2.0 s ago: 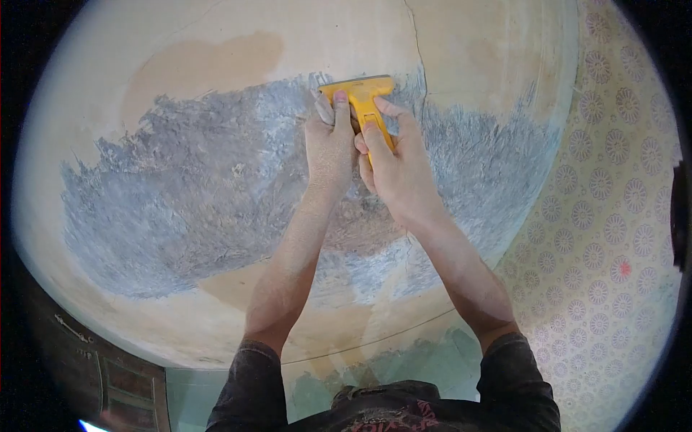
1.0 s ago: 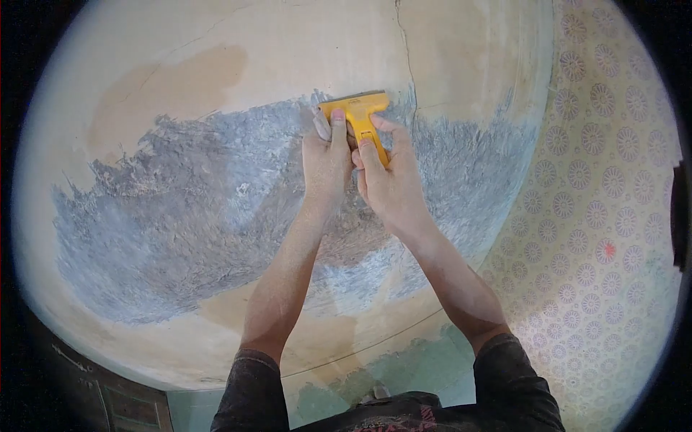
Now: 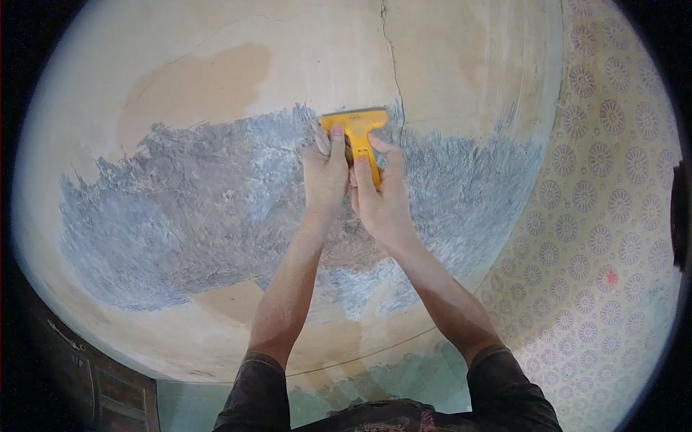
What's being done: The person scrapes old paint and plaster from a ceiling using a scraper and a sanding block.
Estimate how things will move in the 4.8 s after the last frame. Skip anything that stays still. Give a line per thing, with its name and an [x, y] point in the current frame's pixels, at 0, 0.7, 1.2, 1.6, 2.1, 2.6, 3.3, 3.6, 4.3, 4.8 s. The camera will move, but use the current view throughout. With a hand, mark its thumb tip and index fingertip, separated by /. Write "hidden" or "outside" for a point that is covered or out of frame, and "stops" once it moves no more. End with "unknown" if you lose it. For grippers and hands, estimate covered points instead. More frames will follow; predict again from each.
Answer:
yellow paint scraper: [359, 137] [356, 133] [353, 123] [357, 133] [357, 127] [363, 140] [360, 137] [365, 139] [360, 132] [365, 136]
left hand: [338, 130]/[350, 154] [332, 124]/[347, 145] [331, 116]/[346, 138] [334, 125]/[349, 149] [338, 123]/[350, 145] [342, 127]/[354, 149] [339, 127]/[349, 152] [343, 129]/[354, 152] [338, 124]/[350, 144] [342, 128]/[356, 151]
right hand: [359, 164]/[368, 146] [358, 165]/[367, 146] [358, 150]/[366, 133] [360, 164]/[366, 147] [361, 154]/[373, 136] [366, 167]/[373, 151] [358, 166]/[371, 145] [365, 167]/[376, 145] [361, 155]/[372, 132] [367, 170]/[378, 148]

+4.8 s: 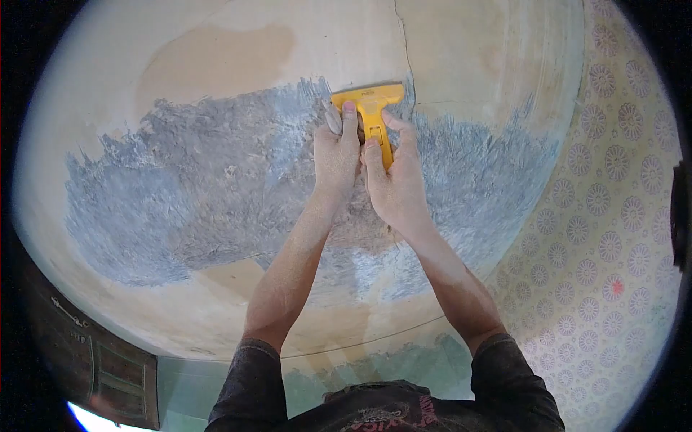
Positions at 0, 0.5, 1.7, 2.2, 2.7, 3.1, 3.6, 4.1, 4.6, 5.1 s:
yellow paint scraper: [372, 113] [366, 104] [365, 108] [349, 98] [348, 107] [346, 113] [350, 114] [350, 110] [370, 215] [373, 338]
left hand: [348, 105]/[363, 129] [343, 95]/[357, 119] [339, 97]/[355, 124] [323, 97]/[339, 120] [324, 99]/[341, 119] [319, 102]/[337, 125] [328, 109]/[344, 128] [330, 105]/[344, 121] [355, 208]/[353, 231] [348, 342]/[352, 353]
right hand: [372, 148]/[385, 127] [366, 135]/[380, 117] [366, 141]/[378, 121] [351, 132]/[365, 111] [349, 133]/[363, 113] [343, 145]/[358, 122] [354, 147]/[367, 127] [354, 132]/[369, 109] [370, 236]/[377, 217] [375, 349]/[373, 353]

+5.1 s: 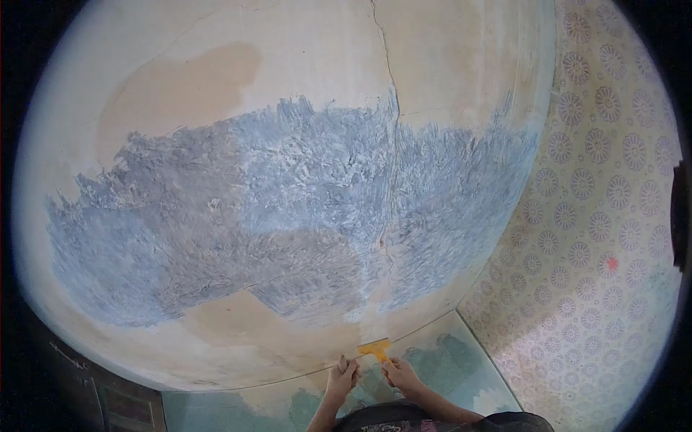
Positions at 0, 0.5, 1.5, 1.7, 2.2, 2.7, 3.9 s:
yellow paint scraper: [378, 352] [359, 331] [368, 219] [381, 178] [372, 143] [359, 140] [364, 137]
left hand: [354, 360]/[360, 369] [338, 365]/[341, 375] [336, 271]/[316, 274] [341, 217]/[344, 204] [343, 176]/[367, 136] [334, 172]/[348, 129] [346, 170]/[353, 124]
right hand: [382, 362]/[381, 367] [351, 349]/[354, 356] [370, 257]/[381, 220] [383, 220]/[395, 177] [369, 174]/[383, 133] [357, 174]/[374, 130] [366, 169]/[383, 126]

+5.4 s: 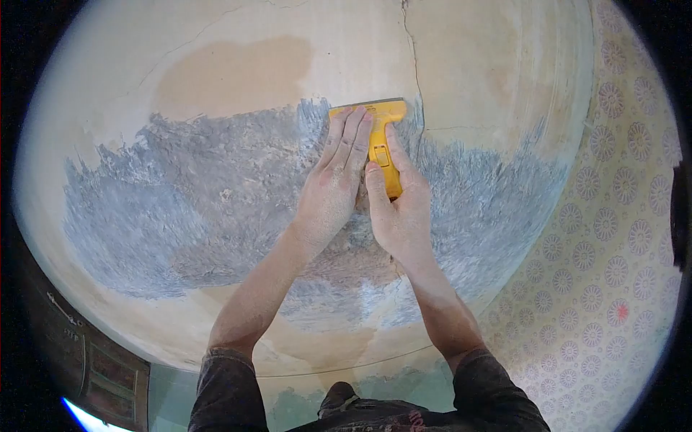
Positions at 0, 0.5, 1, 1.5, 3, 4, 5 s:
yellow paint scraper: [377, 135] [378, 140] [381, 147] [373, 135] [381, 132] [396, 153] [397, 150]
left hand: [358, 169]/[367, 119] [362, 177]/[370, 123] [361, 173]/[367, 120] [357, 170]/[361, 116] [364, 165]/[374, 115] [378, 179]/[387, 132] [376, 174]/[385, 127]
right hand: [374, 169]/[393, 135] [376, 172]/[401, 134] [371, 175]/[391, 137] [366, 171]/[385, 136] [376, 167]/[398, 133] [391, 181]/[410, 147] [396, 175]/[412, 139]

